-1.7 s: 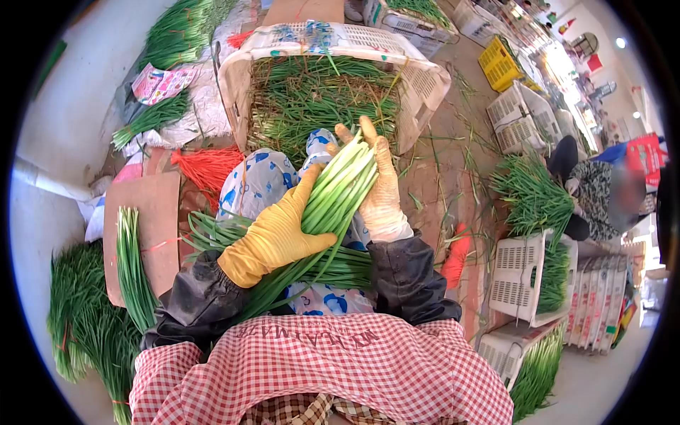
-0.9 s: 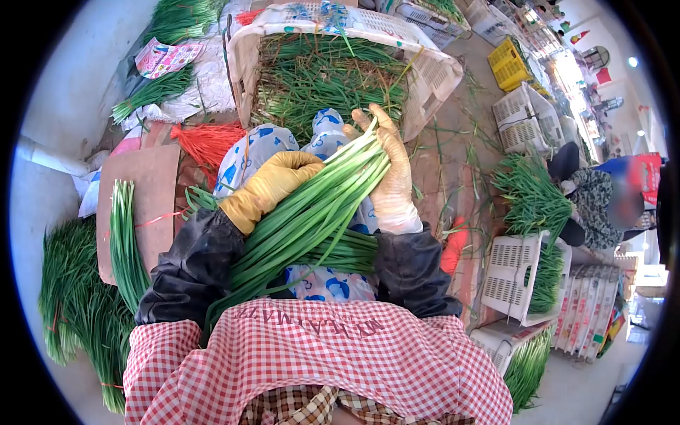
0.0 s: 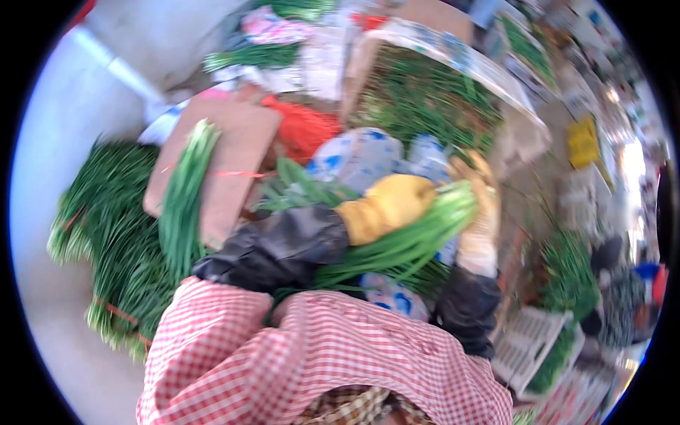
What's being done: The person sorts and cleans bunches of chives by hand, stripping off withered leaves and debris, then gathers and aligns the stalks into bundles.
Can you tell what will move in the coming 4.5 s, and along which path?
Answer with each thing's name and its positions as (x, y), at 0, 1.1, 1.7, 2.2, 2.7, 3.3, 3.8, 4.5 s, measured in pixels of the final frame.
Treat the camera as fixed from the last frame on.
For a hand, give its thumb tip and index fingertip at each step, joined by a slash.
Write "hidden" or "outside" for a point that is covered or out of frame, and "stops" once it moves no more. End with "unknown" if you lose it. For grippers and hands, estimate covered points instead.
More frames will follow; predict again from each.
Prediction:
large bunch of chives: (409, 240) (257, 259) (176, 239) (195, 239) (164, 190) (269, 204) (273, 164) (273, 164)
left hand: (433, 193)/(427, 195) (297, 286)/(283, 227) (182, 225)/(190, 218) (195, 223)/(203, 218) (186, 198)/(172, 171) (273, 194)/(252, 149) (419, 144)/(421, 130) (505, 204)/(500, 209)
right hand: (475, 172)/(473, 154) (259, 152)/(253, 135) (219, 165)/(224, 159) (221, 229)/(227, 228) (252, 255)/(254, 253) (528, 245)/(526, 240) (518, 231)/(516, 230) (522, 194)/(516, 185)

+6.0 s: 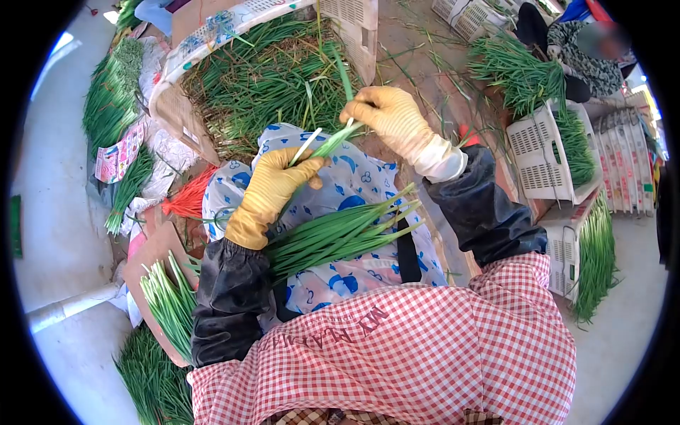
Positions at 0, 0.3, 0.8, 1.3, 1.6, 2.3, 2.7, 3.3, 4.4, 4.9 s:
small bunch of chives: (329, 236) (329, 236) (329, 236) (329, 236) (329, 236) (329, 236) (329, 236) (329, 236) (313, 228) (276, 227)
left hand: (322, 164)/(327, 161) (311, 164)/(315, 164) (330, 141)/(335, 138) (292, 163)/(294, 160) (316, 166)/(324, 163) (292, 147)/(289, 145) (289, 148)/(297, 142) (302, 163)/(313, 157) (306, 227)/(305, 222) (268, 199)/(271, 191)
right hand: (349, 112)/(348, 119) (429, 81)/(435, 87) (334, 132)/(330, 138) (422, 165)/(418, 144) (373, 144)/(373, 144) (323, 128)/(318, 135) (311, 119)/(302, 126) (319, 152)/(319, 166) (326, 149)/(331, 145) (277, 231)/(279, 227)

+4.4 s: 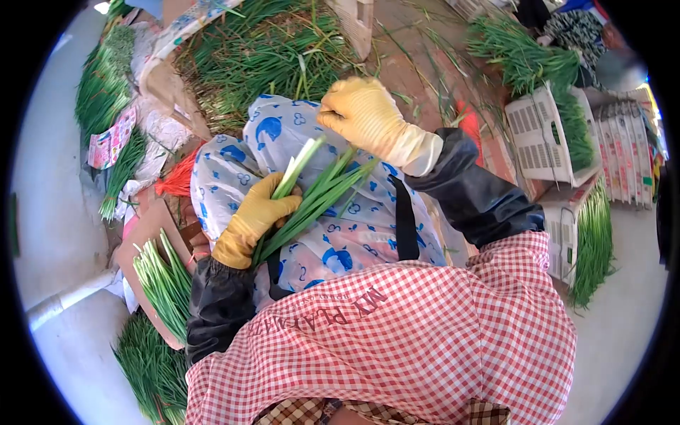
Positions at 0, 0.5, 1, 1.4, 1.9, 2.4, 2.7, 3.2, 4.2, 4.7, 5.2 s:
small bunch of chives: (306, 202) (259, 202) (264, 200) (269, 165) (245, 134) (210, 144) (178, 146) (162, 165) (244, 148) (246, 142) (259, 143)
left hand: (299, 201)/(297, 195) (257, 171)/(261, 162) (250, 109)/(246, 103) (327, 95)/(317, 94) (289, 57)/(290, 62) (265, 42)/(273, 49) (180, 26)/(197, 26) (196, 45)/(224, 44) (295, 60)/(302, 61) (298, 53)/(306, 55) (302, 60)/(309, 58)
right hand: (322, 115)/(328, 112) (266, 206)/(269, 201) (289, 169)/(289, 162) (277, 172)/(284, 167) (244, 247)/(250, 239) (271, 115)/(270, 92) (270, 229)/(271, 218) (355, 111)/(340, 130) (310, 105)/(308, 106) (294, 111)/(290, 121) (330, 100)/(320, 115)

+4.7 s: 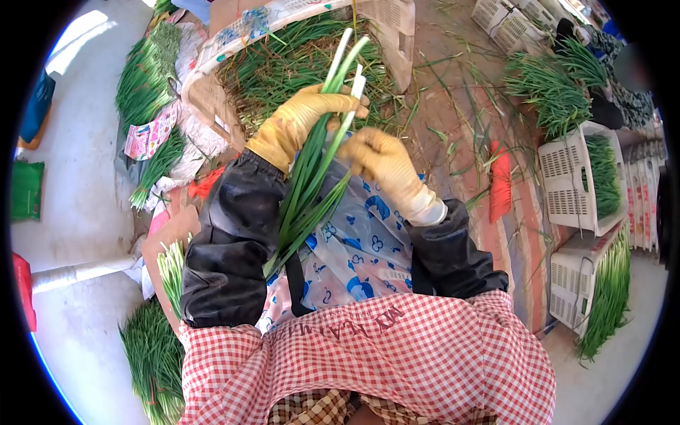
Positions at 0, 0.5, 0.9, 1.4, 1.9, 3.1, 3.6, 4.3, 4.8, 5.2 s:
small bunch of chives: (311, 170) (318, 171) (335, 175) (335, 179) (334, 194) (177, 99) (175, 145) (252, 162) (227, 164) (221, 167)
left hand: (358, 100)/(363, 101) (359, 106)/(364, 103) (369, 125)/(370, 124) (373, 155)/(373, 144) (370, 173)/(375, 168) (179, 79)/(204, 43) (188, 115)/(202, 95) (219, 144)/(228, 132) (145, 200)/(135, 196) (251, 161)/(241, 144)
right hand: (351, 149)/(346, 156) (378, 141)/(368, 152) (380, 111)/(376, 116) (410, 80)/(397, 81) (361, 116)/(340, 123) (365, 128)/(360, 110) (391, 210)/(402, 205) (335, 172)/(330, 165) (258, 138)/(256, 139) (273, 129)/(277, 123)

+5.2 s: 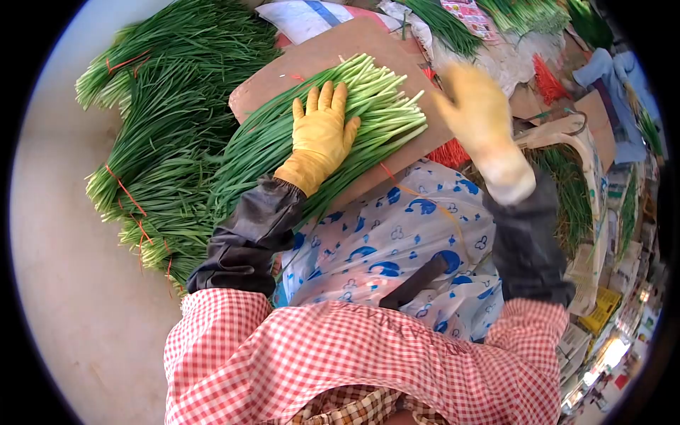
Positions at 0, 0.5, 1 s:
large bunch of chives: (317, 138) (302, 135) (312, 142)
small bunch of chives: (282, 117) (288, 125) (307, 136)
left hand: (342, 119)/(327, 82) (333, 103)/(300, 65) (333, 137)/(322, 80)
right hand: (413, 86)/(420, 77) (352, 111)/(351, 141) (372, 116)/(380, 138)

